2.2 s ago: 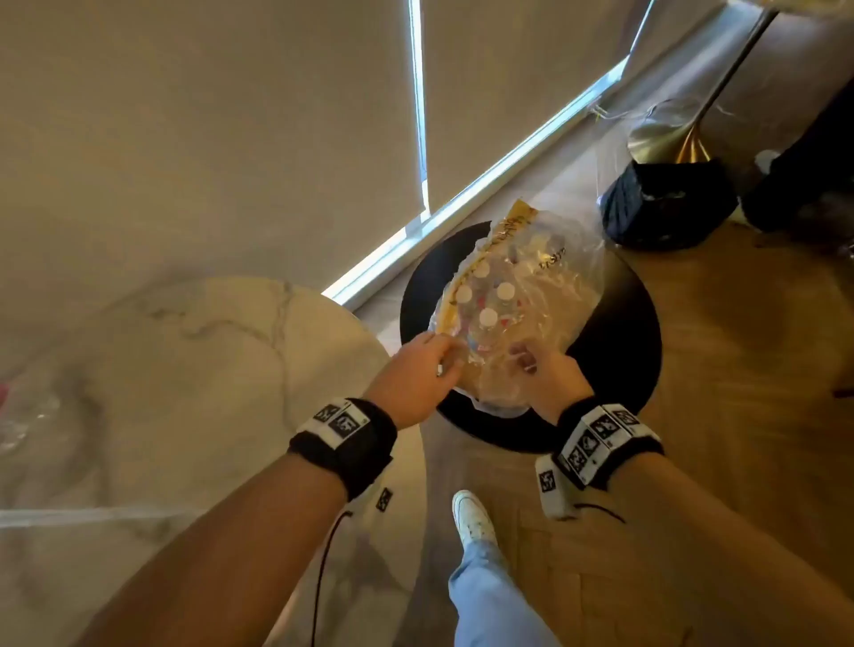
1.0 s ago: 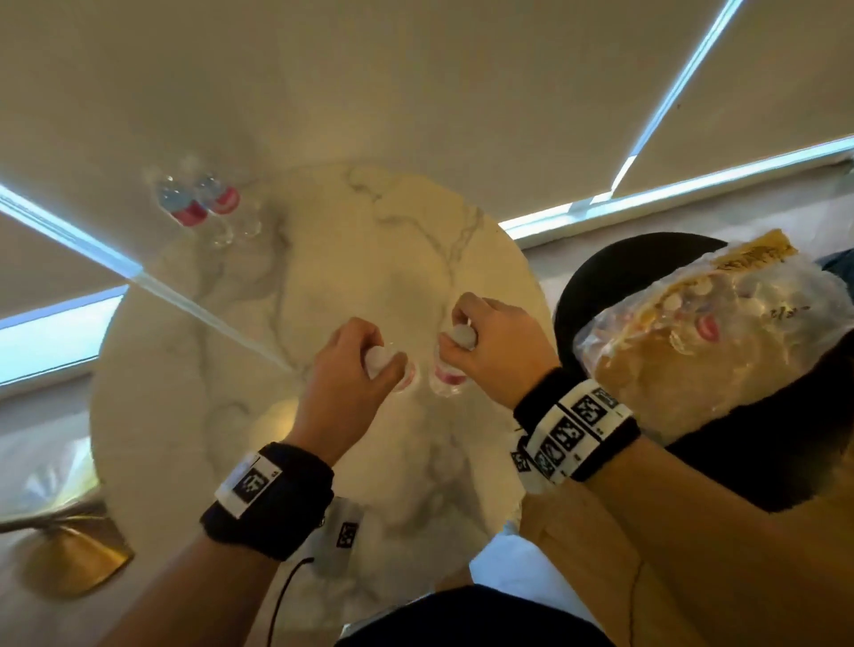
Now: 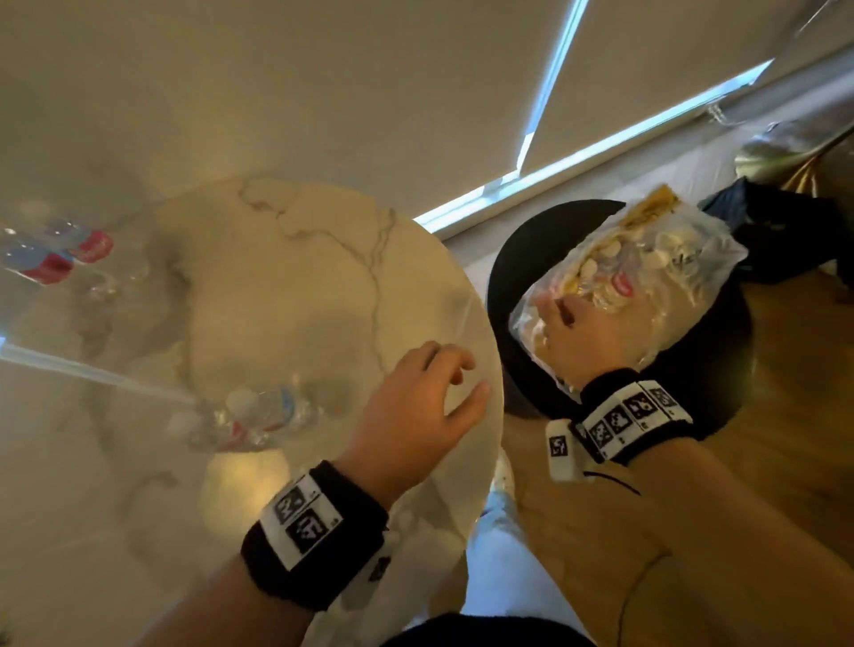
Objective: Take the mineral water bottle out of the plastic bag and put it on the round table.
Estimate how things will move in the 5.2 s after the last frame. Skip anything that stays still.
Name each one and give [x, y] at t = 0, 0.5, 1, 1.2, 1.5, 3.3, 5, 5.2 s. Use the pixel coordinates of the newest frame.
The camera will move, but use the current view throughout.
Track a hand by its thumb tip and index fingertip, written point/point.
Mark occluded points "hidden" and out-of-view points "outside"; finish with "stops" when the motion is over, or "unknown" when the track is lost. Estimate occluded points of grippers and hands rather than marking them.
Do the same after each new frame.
clear plastic bag with yellow strip: [634, 283] [634, 283] [634, 283] [634, 283] [634, 283] [634, 283] [644, 273] [648, 265]
small water bottle with white cap: hidden [575, 274] [593, 292] [586, 305] [395, 423] hidden hidden hidden
small water bottle with white cap: hidden [608, 270] [613, 300] [612, 311] [472, 391] [296, 462] stops
small water bottle with white cap: hidden hidden hidden hidden hidden [611, 267] [360, 396] [360, 396]
small water bottle with white cap: hidden hidden hidden hidden hidden [632, 275] [409, 398] [409, 398]
left hand: [487, 386]/[475, 373] [615, 290]/[585, 285] [611, 300]/[593, 274] [613, 311]/[586, 276] [426, 433]/[388, 395] [630, 261]/[614, 245] [643, 307]/[627, 313] [632, 258]/[621, 243]
right hand: [537, 300]/[544, 315] [620, 271]/[618, 277] [599, 309]/[608, 294] [597, 315]/[611, 271] [458, 423]/[456, 370] [629, 286]/[626, 292] [635, 275]/[624, 279] [635, 264]/[627, 272]

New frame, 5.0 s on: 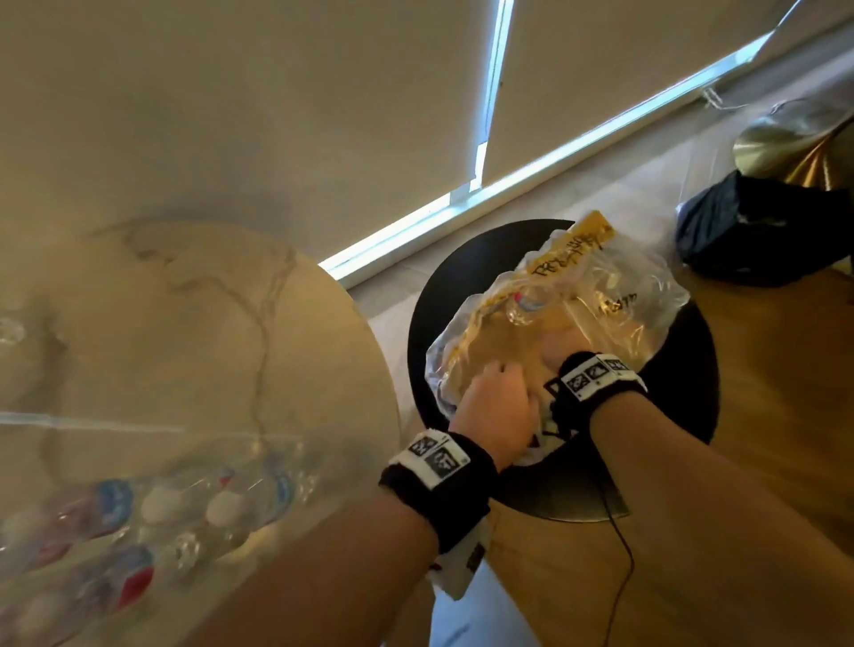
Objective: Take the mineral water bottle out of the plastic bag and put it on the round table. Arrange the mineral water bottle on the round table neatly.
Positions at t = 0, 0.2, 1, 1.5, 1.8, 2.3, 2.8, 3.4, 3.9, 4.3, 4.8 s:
clear plastic bag with yellow strip: [560, 320] [575, 304] [569, 353] [564, 343] stops
small water bottle with white cap: [80, 518] [80, 518] [80, 518] [80, 518] [80, 518] [80, 518] [80, 518] [87, 516] [24, 316] [36, 276] [31, 258]
small water bottle with white cap: hidden hidden [526, 383] [523, 385] [391, 361] [283, 398] [291, 412] stops
small water bottle with white cap: hidden hidden [553, 359] [564, 376] [488, 339] [331, 385] [329, 377] stops
left hand: [534, 377]/[522, 380] [541, 305]/[533, 285] [535, 393]/[526, 362] [532, 412]/[523, 363] [418, 387]/[372, 337] [291, 404]/[249, 389] [141, 449]/[84, 401] outside outside outside outside
right hand: [547, 324]/[541, 325] [557, 305]/[555, 311] [539, 388]/[543, 376] [546, 426]/[521, 374] [464, 396]/[461, 339] [307, 425]/[311, 372] [258, 456]/[274, 372] outside outside outside outside

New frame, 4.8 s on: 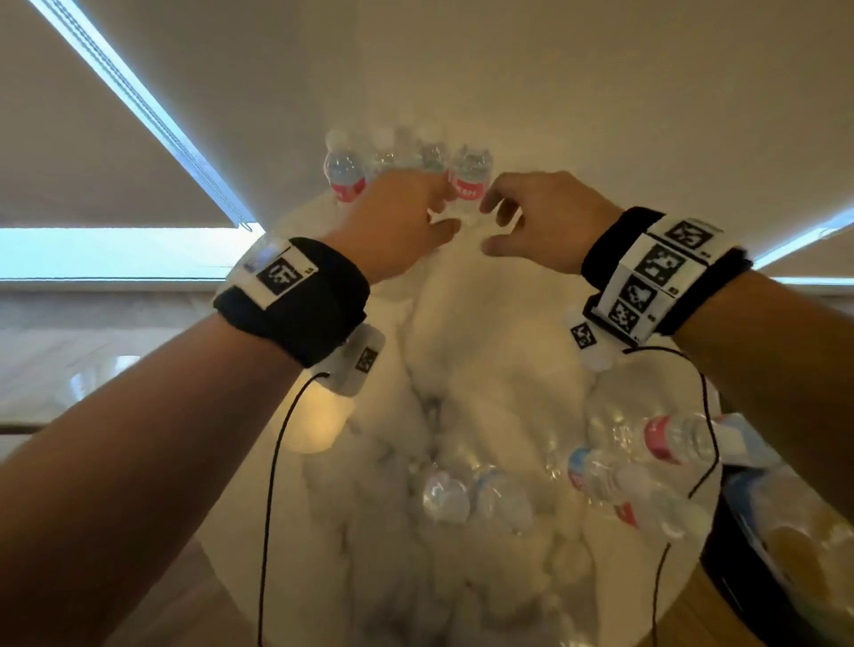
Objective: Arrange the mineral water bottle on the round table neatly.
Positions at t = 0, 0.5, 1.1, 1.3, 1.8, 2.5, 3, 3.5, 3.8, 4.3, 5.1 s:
small water bottle with white cap: [446, 494] [451, 495] [353, 262] [353, 229] [352, 220] [343, 207] stops
small water bottle with white cap: [503, 499] [497, 509] [413, 255] [394, 225] [390, 214] [382, 199] stops
small water bottle with white cap: [596, 474] [596, 474] [596, 474] [596, 474] [596, 474] [598, 475] [550, 434] [432, 228] [430, 213] [444, 216] [488, 209]
small water bottle with white cap: [651, 510] [651, 510] [651, 510] [651, 510] [651, 510] [638, 506] [593, 448] [475, 228] [468, 208] [475, 202] [475, 202]
small water bottle with white cap: [671, 438] [671, 438] [671, 438] [671, 438] [671, 438] [671, 438] [671, 438] [671, 438] [671, 438] [671, 438] [655, 408]
small water bottle with white cap: [743, 440] [743, 440] [743, 440] [743, 440] [743, 440] [743, 440] [743, 440] hidden hidden hidden [727, 425]
left hand: [459, 222]/[453, 196] [473, 548]/[466, 493] [350, 234]/[337, 227] [341, 193]/[331, 192] [355, 196]/[328, 170] [641, 530]/[636, 457] [567, 439]/[562, 402] [435, 215]/[442, 190] [436, 185]/[435, 167] [459, 198]/[455, 164] [711, 418]/[695, 384]
right hand: [480, 248]/[487, 213] [511, 554]/[490, 508] [402, 232]/[410, 226] [387, 194]/[382, 189] [378, 213]/[372, 159] [664, 527]/[666, 482] [631, 467]/[615, 433] [483, 207]/[467, 196] [477, 182]/[459, 173] [526, 220]/[530, 195] [756, 422]/[770, 399]

